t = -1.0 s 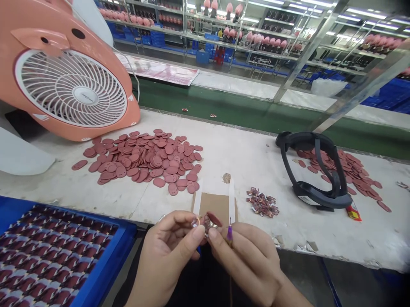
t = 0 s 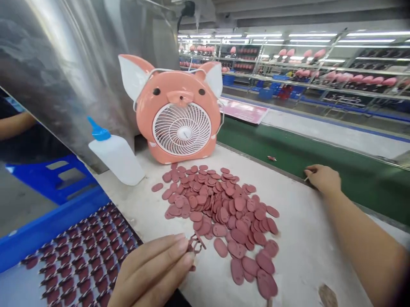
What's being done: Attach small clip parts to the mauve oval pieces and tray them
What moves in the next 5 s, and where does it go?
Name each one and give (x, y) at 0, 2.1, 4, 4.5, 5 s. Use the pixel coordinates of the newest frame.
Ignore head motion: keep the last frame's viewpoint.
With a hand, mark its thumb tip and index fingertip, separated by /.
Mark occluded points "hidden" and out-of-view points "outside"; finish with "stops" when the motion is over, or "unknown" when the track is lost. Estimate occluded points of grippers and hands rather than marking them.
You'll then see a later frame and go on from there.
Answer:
mauve oval with attached clip part: (195, 246) (24, 276) hidden hidden hidden
left hand: (173, 269)/(189, 257) (34, 276)/(33, 269) outside unknown

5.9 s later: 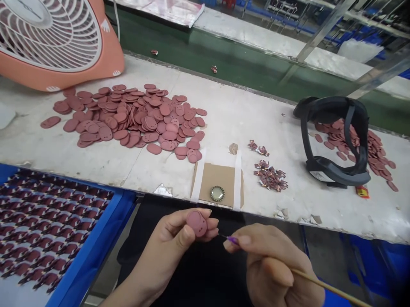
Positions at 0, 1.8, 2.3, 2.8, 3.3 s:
wooden applicator stick with purple tip: hidden (275, 272) (261, 275) (288, 211) (310, 256)

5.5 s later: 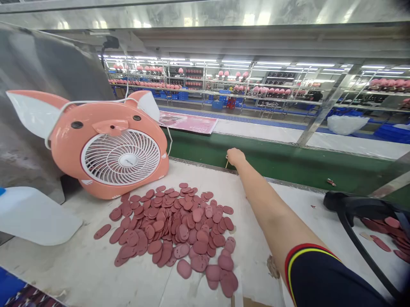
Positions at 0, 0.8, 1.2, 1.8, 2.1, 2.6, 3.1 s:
wooden applicator stick with purple tip: (227, 162) (267, 207) outside hidden hidden hidden hidden
right hand: (221, 158)/(223, 154) (250, 199)/(251, 195) (291, 264)/(285, 252) unknown

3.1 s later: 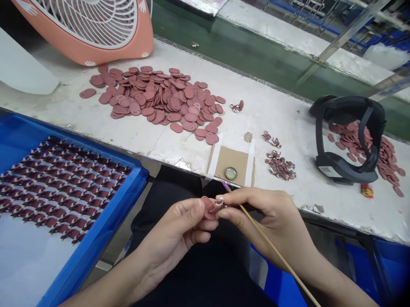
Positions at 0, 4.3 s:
wooden applicator stick with purple tip: (270, 244) (224, 216)
mauve oval piece: (208, 208) (191, 187)
small maroon and white clip part: (217, 205) (199, 193)
left hand: (208, 201)/(214, 212) (179, 200)/(178, 190)
right hand: (221, 210)/(216, 204) (202, 199)/(196, 192)

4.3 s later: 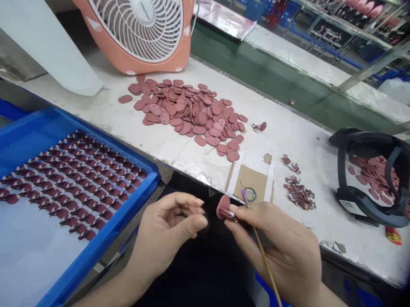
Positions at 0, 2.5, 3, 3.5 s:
wooden applicator stick with purple tip: (261, 247) hidden (271, 135) hidden
mauve oval piece: (223, 207) (9, 204) hidden hidden
small maroon and white clip part: (231, 216) (17, 201) hidden hidden
left hand: (209, 219)/(206, 207) (22, 201)/(15, 197) unknown

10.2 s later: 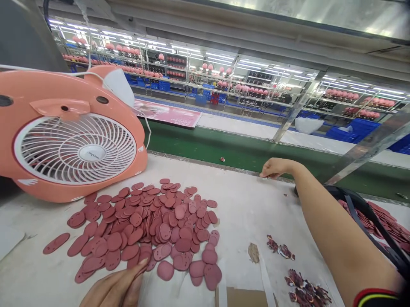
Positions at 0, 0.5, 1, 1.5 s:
small maroon and white clip part: (222, 159) (231, 164) (262, 214) (262, 214)
right hand: (262, 171)/(264, 171) (227, 162)/(230, 159) (277, 241)/(275, 237) outside

